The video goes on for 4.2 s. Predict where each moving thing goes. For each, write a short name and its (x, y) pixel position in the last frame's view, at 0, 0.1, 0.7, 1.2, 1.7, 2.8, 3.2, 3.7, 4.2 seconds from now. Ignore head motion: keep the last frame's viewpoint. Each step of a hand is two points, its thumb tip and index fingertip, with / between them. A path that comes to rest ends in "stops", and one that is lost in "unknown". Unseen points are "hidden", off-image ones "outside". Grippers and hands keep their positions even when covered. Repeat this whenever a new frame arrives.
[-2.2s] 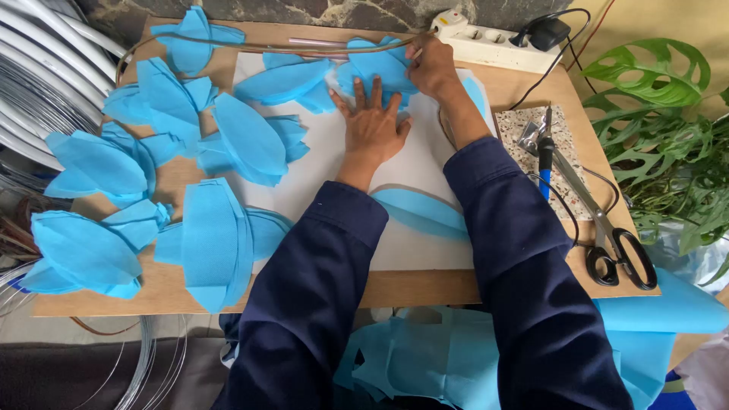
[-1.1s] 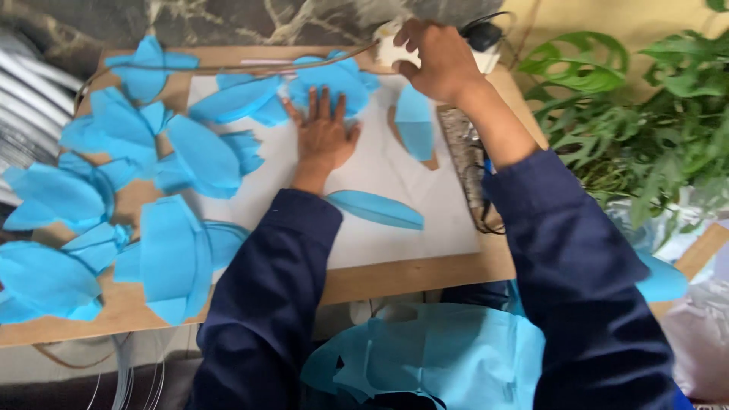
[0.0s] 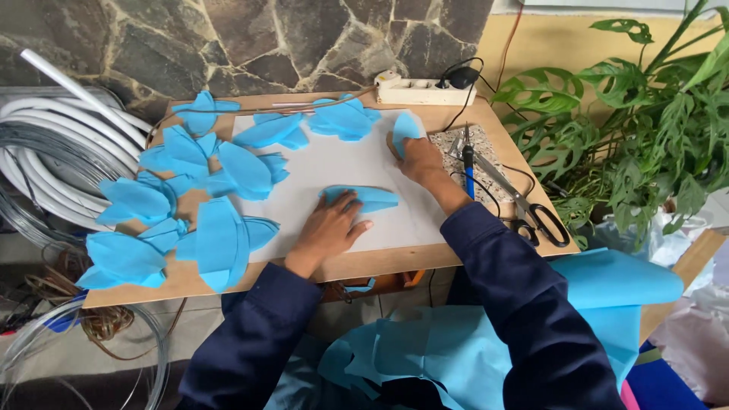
folded blue fabric petal: (362, 198) (362, 198) (362, 198) (362, 198) (361, 236) (425, 316) (417, 200) (437, 201) (437, 201)
creased blue fabric petal: (406, 131) (405, 132) (360, 151) (353, 166) (353, 166) (353, 166) (353, 166) hidden hidden
blue fabric sheet with cut-out holes: (421, 351) (421, 351) (421, 351) (421, 351) (421, 351) (421, 351) (421, 351) (459, 366) (463, 359)
left hand: (367, 226)/(361, 205) (366, 217)/(360, 198) (377, 251)/(367, 220) (362, 322)/(372, 305) (365, 313)/(375, 299) (396, 322)/(402, 326) (369, 334)/(382, 329) (402, 386)/(404, 398) (389, 388)/(381, 372)
right hand: (399, 162)/(407, 150) (403, 161)/(409, 149) (379, 160)/(374, 159) (403, 200)/(395, 186) (388, 238)/(385, 241) (450, 335)/(448, 329) (432, 218)/(440, 200) (511, 371)/(519, 342) outside/(517, 409)

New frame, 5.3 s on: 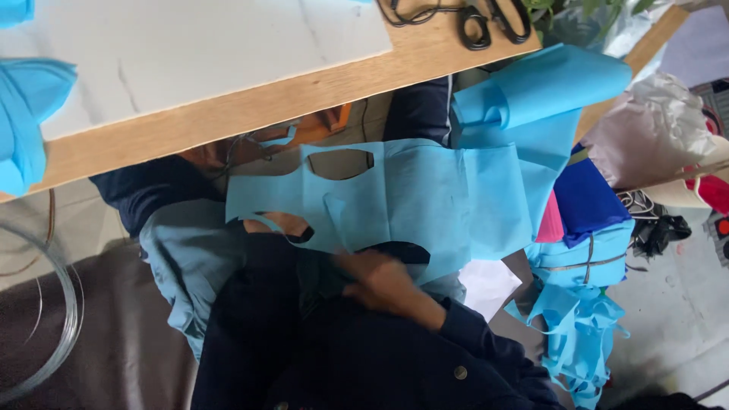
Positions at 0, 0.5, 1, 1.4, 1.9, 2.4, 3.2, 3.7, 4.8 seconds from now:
blue fabric sheet with cut-out holes: (393, 199) (396, 206) (389, 206) (398, 207) (466, 180) (448, 197) (439, 186) (439, 191) (431, 201)
left hand: (273, 227)/(285, 215) (245, 224)/(278, 215) (276, 225)/(266, 215) (329, 230)/(320, 229) (384, 186)/(377, 170) (371, 214)/(371, 207) (367, 217)/(383, 204) (363, 221)/(376, 214) (359, 215)/(356, 219)
right hand: (345, 291)/(342, 263) (346, 279)/(343, 249) (407, 258)/(397, 253) (464, 271)/(475, 234) (614, 213)/(615, 206) (486, 272)/(481, 252) (444, 223)/(443, 197) (460, 221)/(448, 219) (439, 219)/(450, 225)

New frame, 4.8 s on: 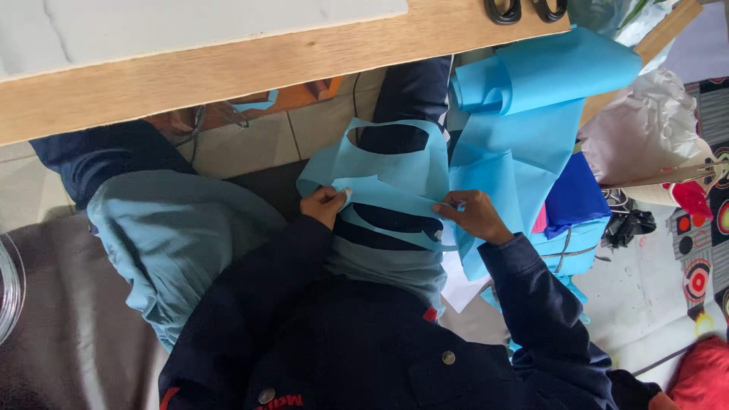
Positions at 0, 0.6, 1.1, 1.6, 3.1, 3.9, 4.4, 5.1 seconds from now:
left hand: (344, 191)/(340, 195) (342, 196)/(336, 198) (337, 197)/(330, 197) (327, 193)/(323, 189) (343, 185)/(346, 195) (357, 203)/(362, 195) (343, 208)/(348, 189) (353, 193)/(351, 184)
right hand: (432, 206)/(441, 212) (422, 211)/(433, 186) (359, 260)/(356, 213) (390, 248)/(380, 213) (389, 245)/(377, 214) (417, 205)/(415, 189) (410, 203)/(416, 199) (388, 221)/(370, 211)

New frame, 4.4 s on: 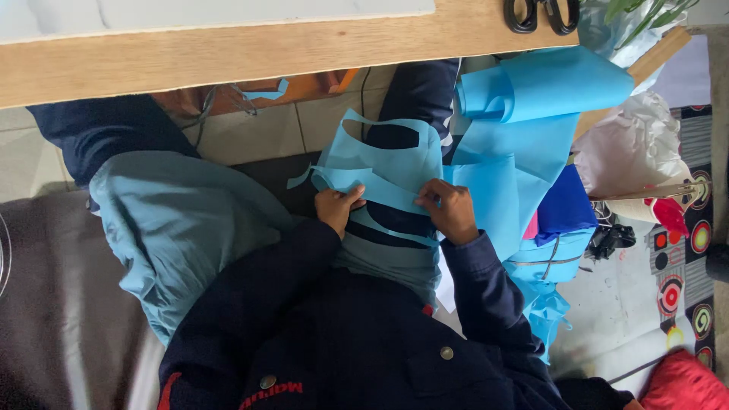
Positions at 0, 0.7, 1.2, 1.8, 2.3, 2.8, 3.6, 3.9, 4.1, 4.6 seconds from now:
folded blue fabric petal: hidden hidden hidden outside outside outside (361, 176) stops
blue fabric sheet with cut-out holes: (419, 177) (420, 175) (417, 172) (401, 166) (397, 175) (399, 178) (409, 161) stops
left hand: (344, 204)/(350, 185) (357, 188)/(355, 180) (332, 168)/(342, 178) (374, 185)/(373, 182) (362, 180)/(363, 191) (353, 177)/(350, 190) (340, 171)/(350, 165) (355, 178)/(350, 162) (357, 177)/(353, 166) (351, 167)/(354, 171)
right hand: (415, 200)/(421, 197) (395, 216)/(379, 204) (407, 225)/(394, 205) (419, 200)/(419, 178) outside outside (384, 194)/(389, 178) stops

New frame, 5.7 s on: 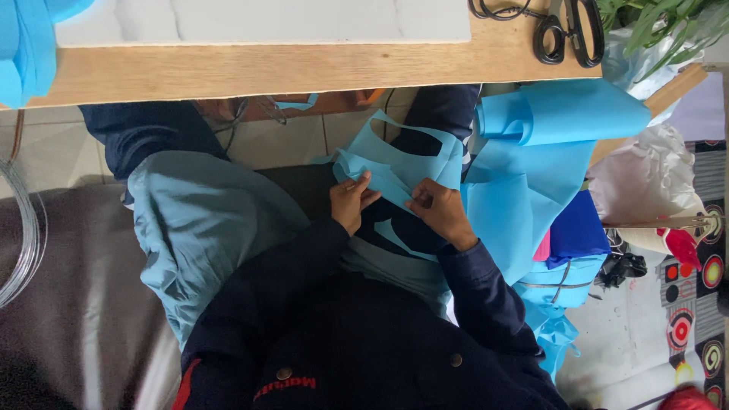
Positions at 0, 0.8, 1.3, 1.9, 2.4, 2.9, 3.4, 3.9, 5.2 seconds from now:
folded blue fabric petal: (384, 186) (386, 182) (391, 181) stops
left hand: (368, 174)/(367, 180) (367, 180)/(372, 175) (379, 184)/(369, 169) (388, 182)/(389, 184) (397, 192)/(384, 172) (399, 193)/(383, 171) (375, 175)/(379, 169) (371, 171)/(375, 163) (377, 179)/(370, 165)
right hand: (410, 205)/(416, 197) (408, 203)/(416, 198) (409, 206)/(416, 199) (414, 204)/(416, 199) (415, 204)/(416, 197) (410, 210)/(414, 203) (410, 203)/(414, 217) stops

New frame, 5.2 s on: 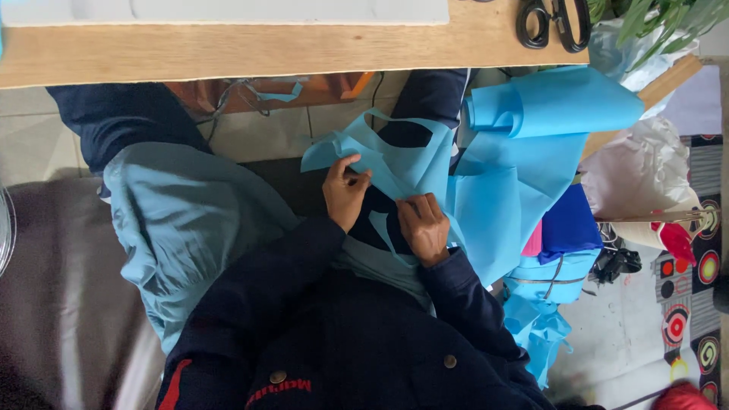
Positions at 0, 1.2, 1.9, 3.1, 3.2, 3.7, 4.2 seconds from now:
blue fabric sheet with cut-out holes: (421, 171) (424, 173) (424, 174) (427, 175) (426, 174) (432, 177) (438, 181)
black-handled scissors: (550, 14) (550, 14) (550, 14) (550, 14) outside (705, 68) (462, 305)
left hand: (365, 174)/(358, 159) (390, 187)/(370, 167) (391, 189)/(369, 167) (404, 190)/(396, 175) (403, 189)/(395, 175) (400, 188)/(392, 172) (408, 190)/(397, 170)
right hand: (398, 200)/(400, 208) (412, 201)/(411, 205) (408, 202)/(406, 207) (559, 56)/(577, 41) (544, 30)/(572, 4) (579, 115)/(631, 69) (452, 324)/(428, 297)

